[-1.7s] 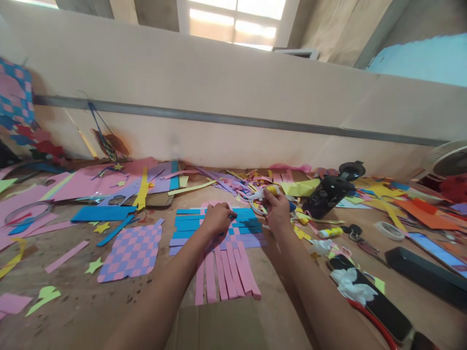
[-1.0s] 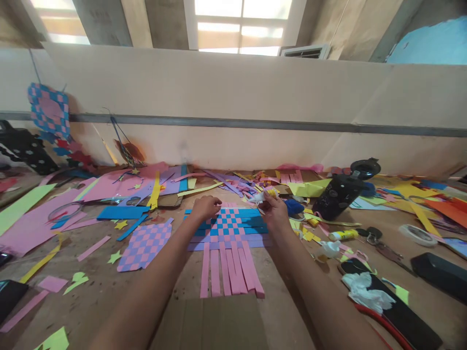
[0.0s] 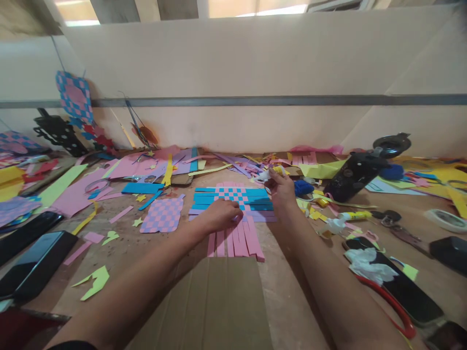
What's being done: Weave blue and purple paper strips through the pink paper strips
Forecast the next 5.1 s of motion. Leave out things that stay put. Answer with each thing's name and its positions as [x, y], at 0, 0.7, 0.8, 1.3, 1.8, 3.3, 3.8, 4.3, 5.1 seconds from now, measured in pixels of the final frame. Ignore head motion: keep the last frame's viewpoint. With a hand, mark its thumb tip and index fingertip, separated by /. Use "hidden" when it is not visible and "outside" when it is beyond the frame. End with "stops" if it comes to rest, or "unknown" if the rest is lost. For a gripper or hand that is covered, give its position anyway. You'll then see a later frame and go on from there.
small white glue bottle with yellow label: [270, 173] [273, 170] [272, 170] [273, 169] [273, 169] [254, 209] [257, 210] [257, 210] [262, 211]
pink paper strip: [254, 237] [255, 239] [255, 241] [254, 226] [251, 220] [251, 205] stops
left hand: [234, 220]/[237, 222] [260, 257]/[255, 242] [262, 260]/[255, 246] [256, 235]/[259, 235] [250, 211]/[254, 220] [244, 191]/[247, 194] stops
right hand: [267, 168]/[273, 172] [271, 165]/[275, 169] [272, 164]/[275, 168] [272, 163]/[275, 169] [272, 164]/[275, 169] [242, 211]/[250, 211] [246, 213]/[253, 215] [244, 213]/[254, 216] [249, 214]/[257, 213]

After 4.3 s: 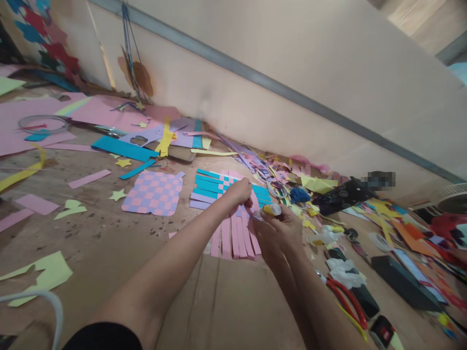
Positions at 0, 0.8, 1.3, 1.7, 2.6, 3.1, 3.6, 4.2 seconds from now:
small white glue bottle with yellow label: [270, 210] [273, 211] [290, 206] [306, 206] [317, 233] [312, 230] [307, 228] [307, 228]
pink paper strip: [254, 201] [255, 201] [259, 202] [263, 206] [264, 205] [264, 205] [259, 203] [258, 202]
right hand: [260, 211]/[268, 216] [265, 213]/[270, 213] [286, 208]/[288, 207] [313, 211]/[315, 206] [327, 238]/[322, 225] unknown

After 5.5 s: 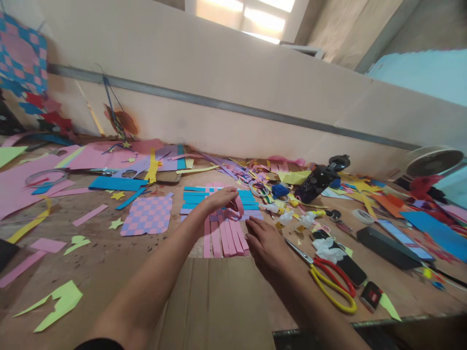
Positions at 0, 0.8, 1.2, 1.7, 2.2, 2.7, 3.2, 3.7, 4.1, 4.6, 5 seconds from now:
pink paper strip: [239, 205] [237, 232] stops
pink paper strip: [236, 237] [236, 237] [236, 237] [236, 237] [236, 237] [233, 231] [231, 203] stops
left hand: [245, 197]/[240, 201] [239, 211]/[238, 214] [232, 212]/[237, 214] [224, 208]/[230, 208] [230, 214]/[235, 214] [226, 224]/[236, 216] [231, 210]/[232, 213] stops
right hand: [248, 234]/[244, 221] [253, 231]/[246, 221] [249, 233]/[241, 223] [247, 231]/[238, 225] [241, 243]/[238, 241] [245, 236]/[242, 240] [282, 216]/[287, 218] [258, 228]/[253, 222] [231, 237]/[223, 225] stops

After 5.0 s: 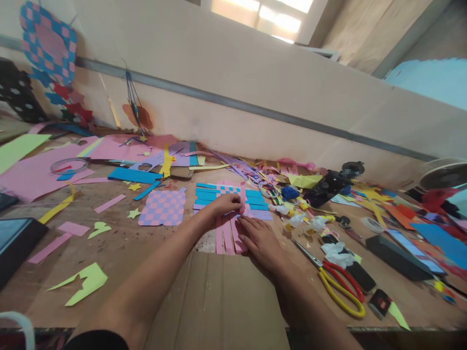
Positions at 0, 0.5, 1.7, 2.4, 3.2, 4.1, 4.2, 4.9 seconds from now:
small white glue bottle with yellow label: [296, 220] [296, 220] [292, 217] [260, 209] [255, 211] stops
right hand: [242, 235]/[236, 220] [238, 237]/[234, 221] [282, 220]/[285, 215] [255, 210]/[259, 205] [249, 212]/[252, 212] [246, 208]/[257, 213] [247, 207]/[258, 213] [243, 213]/[245, 208]

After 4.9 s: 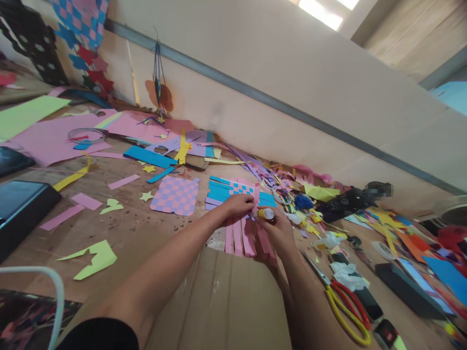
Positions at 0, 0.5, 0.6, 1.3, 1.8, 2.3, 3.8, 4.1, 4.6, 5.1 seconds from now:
small white glue bottle with yellow label: [266, 214] [270, 210] [270, 210] [270, 211] [269, 213] [268, 213] [279, 212] [275, 210] stops
right hand: [257, 215]/[258, 209] [261, 211]/[264, 212] [261, 210]/[264, 213] [261, 211]/[264, 211] [261, 212]/[264, 212] [263, 212]/[265, 214] [270, 214]/[272, 209] [265, 211]/[270, 210] [262, 211]/[267, 211] [263, 211]/[267, 213]

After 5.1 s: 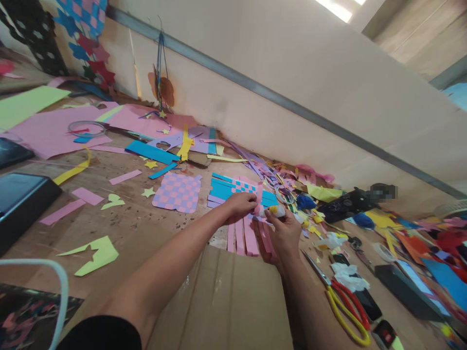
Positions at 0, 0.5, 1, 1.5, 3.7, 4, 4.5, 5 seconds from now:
small white glue bottle with yellow label: [276, 211] [274, 210] [273, 211] [277, 211] [314, 238] stops
left hand: [255, 206]/[255, 210] [254, 205]/[254, 210] [254, 204]/[254, 211] [254, 204]/[253, 210] [261, 212]/[262, 212] [261, 213]/[260, 213] [256, 211]/[256, 213] [256, 210]/[257, 213]
right hand: [266, 210]/[270, 212] [264, 210]/[269, 212] [263, 211]/[268, 210] [267, 211]/[270, 210] [319, 252]/[325, 243] [275, 235]/[268, 223] [264, 233]/[261, 222] [261, 232]/[260, 218]

